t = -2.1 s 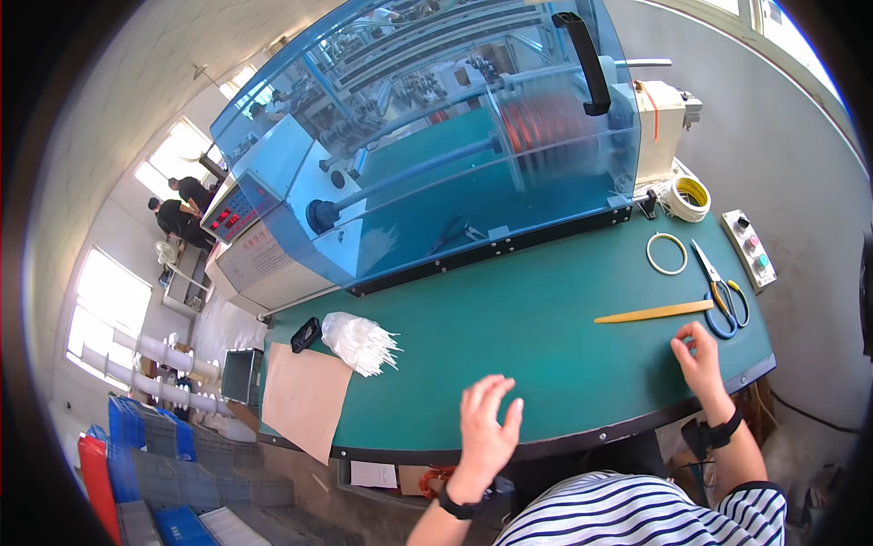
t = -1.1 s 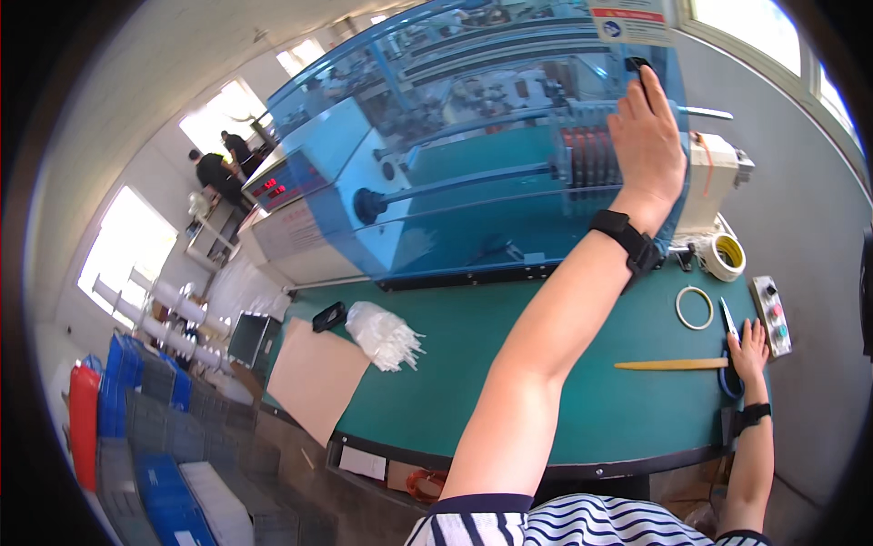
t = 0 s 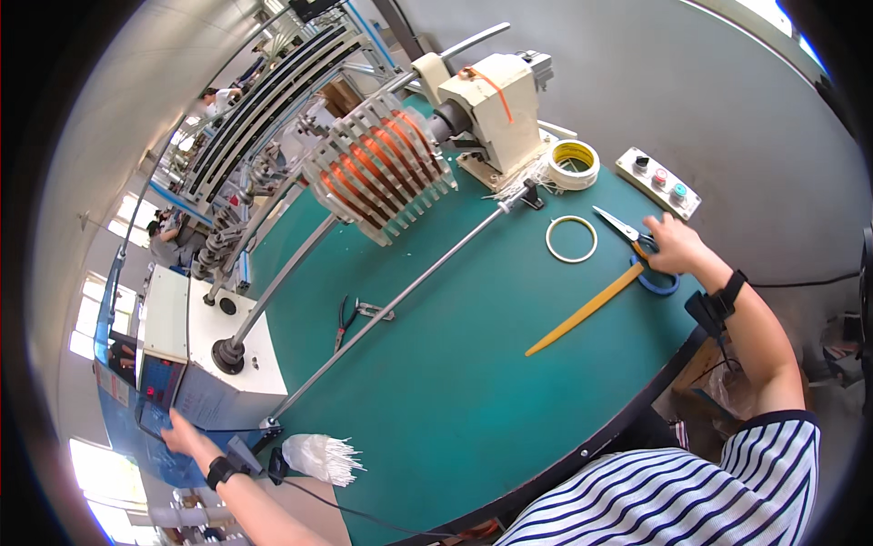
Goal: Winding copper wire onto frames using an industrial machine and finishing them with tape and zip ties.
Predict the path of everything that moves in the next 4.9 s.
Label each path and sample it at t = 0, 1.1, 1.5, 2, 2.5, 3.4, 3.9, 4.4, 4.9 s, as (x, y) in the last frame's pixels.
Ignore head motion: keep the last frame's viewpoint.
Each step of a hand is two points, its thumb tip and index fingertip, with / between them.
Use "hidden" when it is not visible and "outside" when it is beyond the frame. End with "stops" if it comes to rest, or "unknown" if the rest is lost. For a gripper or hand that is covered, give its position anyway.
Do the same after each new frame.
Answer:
blue transparent machine cover: (143, 403) (182, 372) stops
blue and yellow scissors: (641, 246) (378, 98) (371, 91) (632, 226) stops
long yellow stick: (587, 310) (587, 310) (587, 310) (587, 310) (532, 274) (476, 208) (450, 191) (490, 241) (443, 248)
shaft with clear frames and copper coils: (379, 171) (379, 171) (379, 171) (379, 171) (379, 171) (371, 174) (376, 197) stops
left hand: (169, 408)/(164, 427) (303, 125)/(311, 127) (294, 162)/(293, 164) (367, 223)/(364, 228) (553, 308)/(532, 301) (346, 215)/(327, 200) (383, 250)/(384, 248) (359, 274)/(357, 271) (403, 209)/(404, 204)
right hand: (656, 258)/(648, 223) (382, 88)/(370, 74) (394, 99)/(395, 87) (635, 233)/(645, 218) (558, 256)/(566, 259) (470, 246)/(475, 247) (434, 196)/(420, 198) (458, 241)/(452, 236) (423, 236)/(408, 222)

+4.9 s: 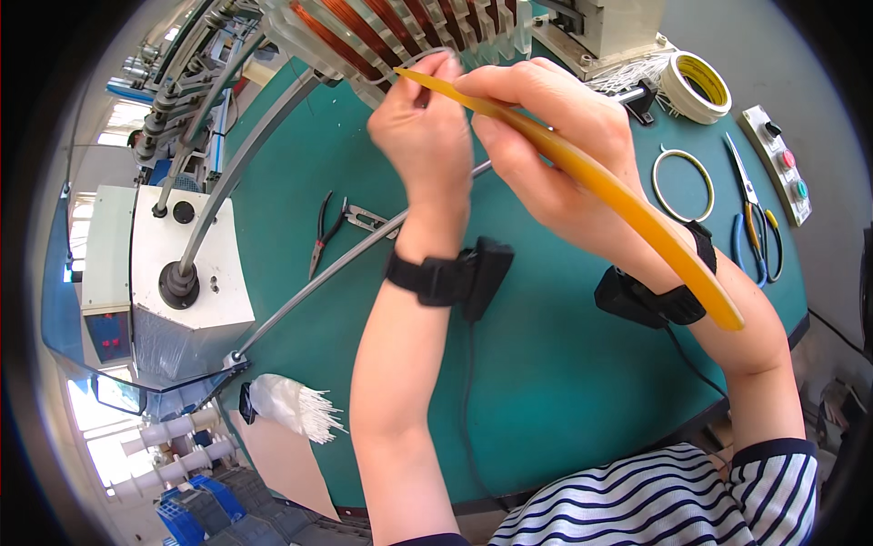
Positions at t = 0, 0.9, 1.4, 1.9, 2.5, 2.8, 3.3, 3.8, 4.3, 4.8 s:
long yellow stick: (593, 175) (551, 139) (544, 146) (546, 141) (544, 134) (545, 146) (569, 139) (583, 129) (574, 141) (675, 103)
left hand: (445, 65)/(447, 59) (479, 44)/(472, 35) (476, 41)/(471, 34) (475, 35)/(470, 28) (485, 39)/(476, 29) (484, 37)/(475, 27) (470, 40)/(467, 33) (454, 35)/(458, 30) (437, 50)/(458, 50) (468, 77)/(457, 73)
right hand: (495, 119)/(469, 82) (461, 108)/(439, 83) (451, 105)/(430, 84) (458, 111)/(437, 87) (461, 107)/(448, 84) (445, 94)/(435, 78) (465, 108)/(442, 83) (483, 96)/(459, 72) (462, 92)/(440, 75) (567, 75)/(539, 51)

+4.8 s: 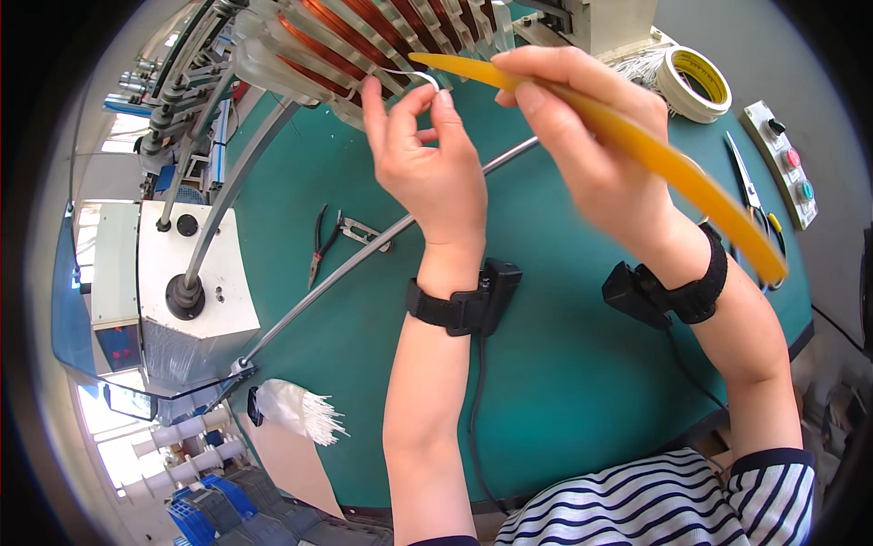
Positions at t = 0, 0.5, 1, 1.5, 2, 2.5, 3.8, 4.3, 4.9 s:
long yellow stick: (628, 134) outside outside (693, 85) (640, 92) (615, 96) (620, 100) (594, 110) (584, 111)
shaft with clear frames and copper coils: (368, 41) (368, 41) (368, 41) (368, 41) (372, 4) (363, 16) (370, 11) stops
left hand: (443, 94)/(433, 90) (466, 82)/(435, 65) (442, 93)/(402, 81) (469, 106)/(431, 79) (490, 56)/(482, 24) (502, 4)/outside (416, 39)/(407, 52) (407, 44)/(399, 58) (404, 54)/(384, 55)
right hand: (534, 92)/(505, 67) outside outside (618, 48)/(598, 25) (568, 52)/(560, 40) (563, 40)/(552, 15) (528, 38)/(524, 20) (512, 45)/(506, 28) (499, 52)/(486, 32)

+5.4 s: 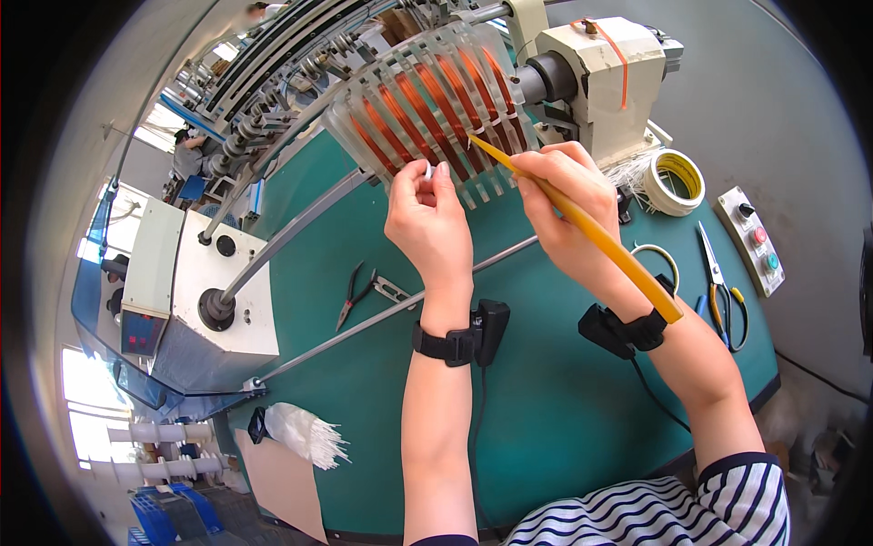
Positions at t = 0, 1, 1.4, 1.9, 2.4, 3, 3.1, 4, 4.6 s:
long yellow stick: (580, 221) (522, 220) (526, 235) (587, 218) (592, 220) (594, 223) (581, 226) (648, 308) (662, 357)
left hand: (441, 164)/(427, 166) (474, 164)/(469, 151) (460, 175)/(453, 162) (457, 160)/(454, 158) (456, 152)/(454, 149) (455, 170)/(445, 163) (464, 184)/(455, 173) (515, 168)/(485, 150) (438, 321)/(417, 301)
right hand: (526, 180)/(519, 165) (483, 176)/(472, 161) (487, 184)/(482, 179) (527, 177)/(526, 163) (514, 184)/(513, 174) (523, 185)/(516, 173) (512, 188)/(505, 177) (621, 272)/(609, 259) (581, 347)/(578, 331)

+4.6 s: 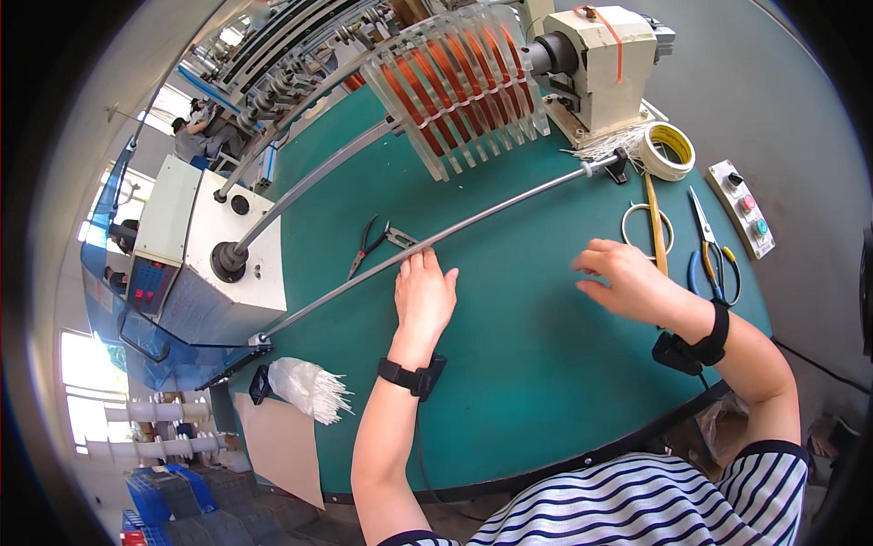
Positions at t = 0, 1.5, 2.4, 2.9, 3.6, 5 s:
small metal thread snips: (402, 240) (570, 147) (550, 121) (527, 126) (501, 141) (450, 332)
left hand: (450, 268)/(430, 249) (449, 172)/(430, 154) (450, 172)/(430, 153) (450, 170)/(430, 152) (454, 171)/(430, 152) (399, 150)/(383, 135)
right hand: (586, 287)/(583, 272) (541, 119)/(540, 132) (523, 95)/(521, 113) (502, 101)/(500, 120) (477, 116)/(475, 134) (534, 175)/(534, 151)

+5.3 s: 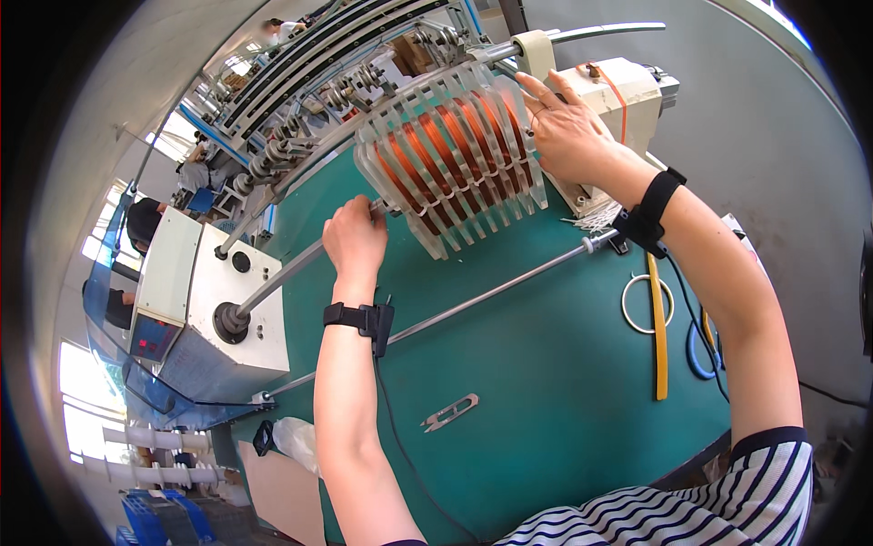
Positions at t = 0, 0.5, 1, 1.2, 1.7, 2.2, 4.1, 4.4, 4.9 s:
shaft with clear frames and copper coils: (453, 157) (481, 173) (535, 466) (512, 484) (528, 517) (510, 517) outside outside (568, 534)
dark metal spacer collar: (570, 189) (608, 312) (625, 430) (602, 456) (632, 337) stops
clear plastic frame plate: hidden hidden (605, 456) (580, 476) (594, 527) (580, 528) (668, 479) (671, 402) (710, 401)
clear plastic plate with copper coil: hidden hidden (587, 456) (561, 477) (576, 513) (563, 516) (632, 482) (625, 398) (660, 412)
left hand: (374, 213)/(366, 207) (383, 216)/(380, 216) (442, 477)/(440, 474) (435, 502)/(431, 493) (549, 455)/(541, 415) (571, 413)/(564, 416) (395, 508)/(384, 500) (645, 475)/(649, 452) (574, 489)/(570, 478)
right hand: (552, 134)/(523, 92) (579, 153)/(557, 122) (630, 445)/(618, 405) (604, 458)/(597, 424) (679, 347)/(649, 320) (588, 493)/(587, 448) (476, 510)/(461, 486) (673, 409)/(688, 387) (738, 386)/(730, 379)

